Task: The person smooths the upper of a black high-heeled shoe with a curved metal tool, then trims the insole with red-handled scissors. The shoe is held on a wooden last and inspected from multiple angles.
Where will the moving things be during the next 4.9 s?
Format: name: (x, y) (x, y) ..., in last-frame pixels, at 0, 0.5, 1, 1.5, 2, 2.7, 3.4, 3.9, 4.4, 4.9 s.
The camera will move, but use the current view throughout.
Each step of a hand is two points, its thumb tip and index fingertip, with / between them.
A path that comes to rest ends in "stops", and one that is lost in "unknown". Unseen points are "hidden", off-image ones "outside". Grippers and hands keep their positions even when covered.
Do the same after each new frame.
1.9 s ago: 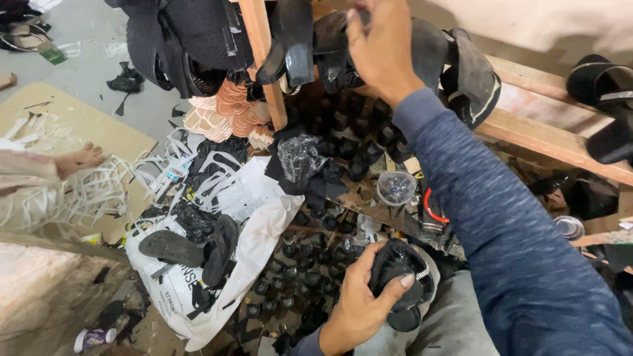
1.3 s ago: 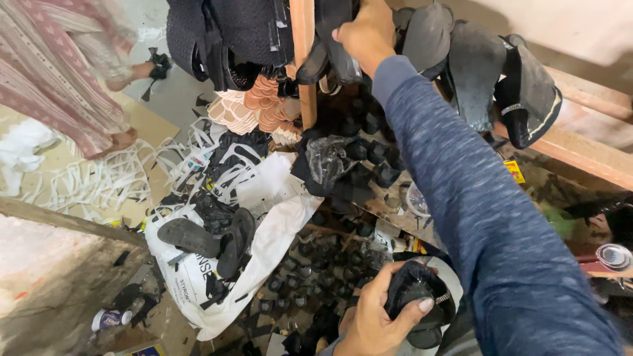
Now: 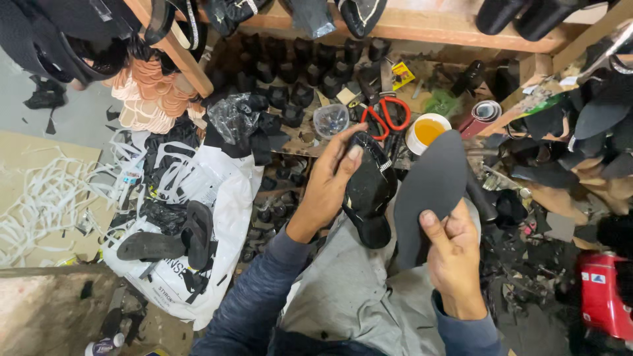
black shoe on wooden last: (369, 188) (376, 191) (371, 176) (374, 173) (365, 184) (370, 188) (370, 192) (366, 210) (349, 207) (351, 197)
flat black sole piece: (430, 196) (403, 216) (417, 206) (412, 190) (385, 215) (387, 220) (385, 217) (364, 222) (340, 214) (345, 201)
left hand: (359, 153)/(364, 130) (359, 149)/(390, 140) (354, 135)/(372, 114) (367, 200)/(367, 132) (354, 163)/(378, 143) (386, 182)/(387, 154) (383, 180)/(387, 158) (351, 174)/(358, 154) (316, 164)/(323, 146) (322, 148)/(330, 139)
right hand: (426, 214)/(431, 185) (417, 217)/(407, 203) (424, 208)/(416, 196) (416, 196)/(408, 185) (394, 217)/(390, 201) (393, 223)/(391, 208) (392, 223)/(390, 208) (369, 233)/(362, 228) (351, 234)/(352, 248) (358, 216)/(360, 235)

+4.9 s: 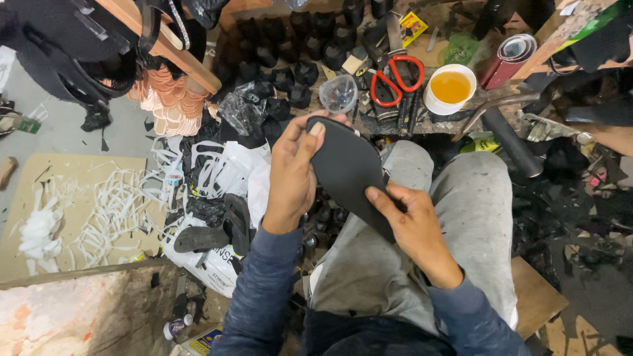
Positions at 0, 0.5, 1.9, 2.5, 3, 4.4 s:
black shoe on wooden last: (356, 173) (363, 160) (344, 183) (449, 218) (444, 221) (437, 212)
flat black sole piece: (353, 178) (369, 150) (338, 185) (433, 258) (445, 270) (439, 254)
left hand: (318, 127)/(326, 115) (333, 95)/(341, 86) (347, 188)/(310, 145) (384, 261)/(385, 221) (444, 277)/(419, 221) (443, 254)/(427, 213)
right hand: (371, 192)/(378, 211) (392, 160)/(381, 173) (366, 199)/(365, 206) (452, 245)/(461, 232) (451, 258)/(459, 245) (443, 235)/(456, 231)

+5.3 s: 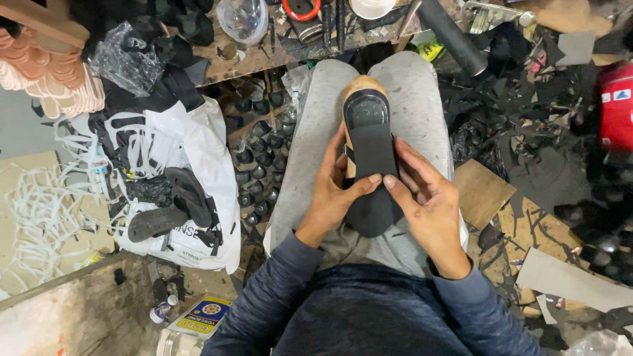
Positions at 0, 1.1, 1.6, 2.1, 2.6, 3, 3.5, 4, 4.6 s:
black shoe on wooden last: (368, 143) (375, 141) (375, 143) (374, 142) (372, 142) (365, 143) (292, 126) (279, 123) (300, 140)
flat black sole piece: (374, 178) (382, 178) (381, 178) (379, 177) (377, 179) (371, 181) (305, 157) (294, 152) (308, 182)
red-handled scissors: (302, 5) (302, 5) (302, 5) (302, 5) (302, 5) (302, 5) (302, 5) outside (407, 190)
left hand: (376, 180)/(346, 125) (386, 177)/(352, 123) (387, 174)/(351, 118) (385, 171)/(352, 118) (387, 164)/(353, 110) (380, 163)/(346, 110) (297, 135)/(266, 91) (284, 132)/(254, 90) (313, 167)/(273, 95)
right hand: (388, 181)/(397, 145) (397, 178)/(408, 143) (395, 179)/(404, 145) (392, 176)/(398, 143) (392, 178)/(398, 144) (385, 179)/(399, 135) (310, 9)/outside outside (387, 209)/(392, 206)

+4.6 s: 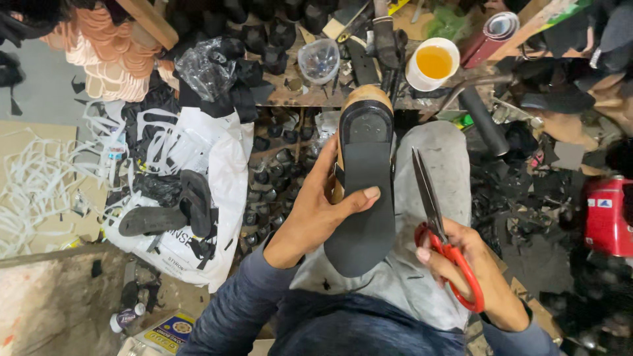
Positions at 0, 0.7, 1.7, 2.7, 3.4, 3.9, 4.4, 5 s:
black shoe on wooden last: (364, 170) (390, 186) (394, 190) (410, 170) stops
flat black sole piece: (362, 208) (385, 227) (388, 229) (418, 204) (423, 204) (417, 199) stops
red-handled scissors: (439, 237) (454, 260) (448, 253) (518, 225) (513, 224) (503, 221) (498, 217) (493, 220)
left hand: (373, 196)/(347, 128) (400, 215)/(374, 137) (405, 219)/(383, 141) (371, 133)/(395, 121) (376, 133)/(406, 127) stops
right hand: (418, 251)/(421, 249) (427, 267)/(429, 263) (427, 256)/(429, 263) (489, 235)/(498, 254) (493, 242)/(476, 244) (475, 242)/(475, 245) (481, 243)/(487, 254) (480, 242)/(483, 254)

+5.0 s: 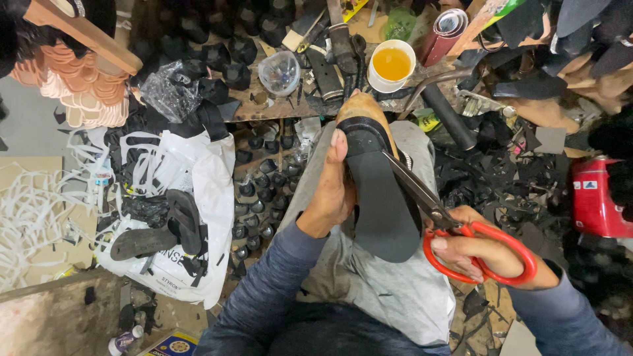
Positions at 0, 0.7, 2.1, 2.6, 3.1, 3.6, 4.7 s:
black shoe on wooden last: (377, 170) (387, 178) (390, 176) (389, 179) (381, 170) (375, 182) (383, 183)
flat black sole piece: (384, 206) (393, 213) (410, 189) (415, 189) (399, 177) (396, 199) (403, 197)
red-handled scissors: (447, 222) (451, 179) (463, 246) (424, 223) (385, 203) (380, 253) (399, 256)
left hand: (333, 138)/(364, 130) (354, 146)/(364, 110) (354, 141)/(335, 106) (353, 148)/(354, 121) (334, 145)/(343, 152) (303, 117)/(324, 117) (310, 120)/(330, 119)
right hand: (443, 243)/(449, 254) (423, 173)/(452, 163) (451, 262)/(438, 257) (462, 226)/(422, 269) (414, 199)/(389, 249) (370, 272)/(373, 280) (391, 266)/(388, 282)

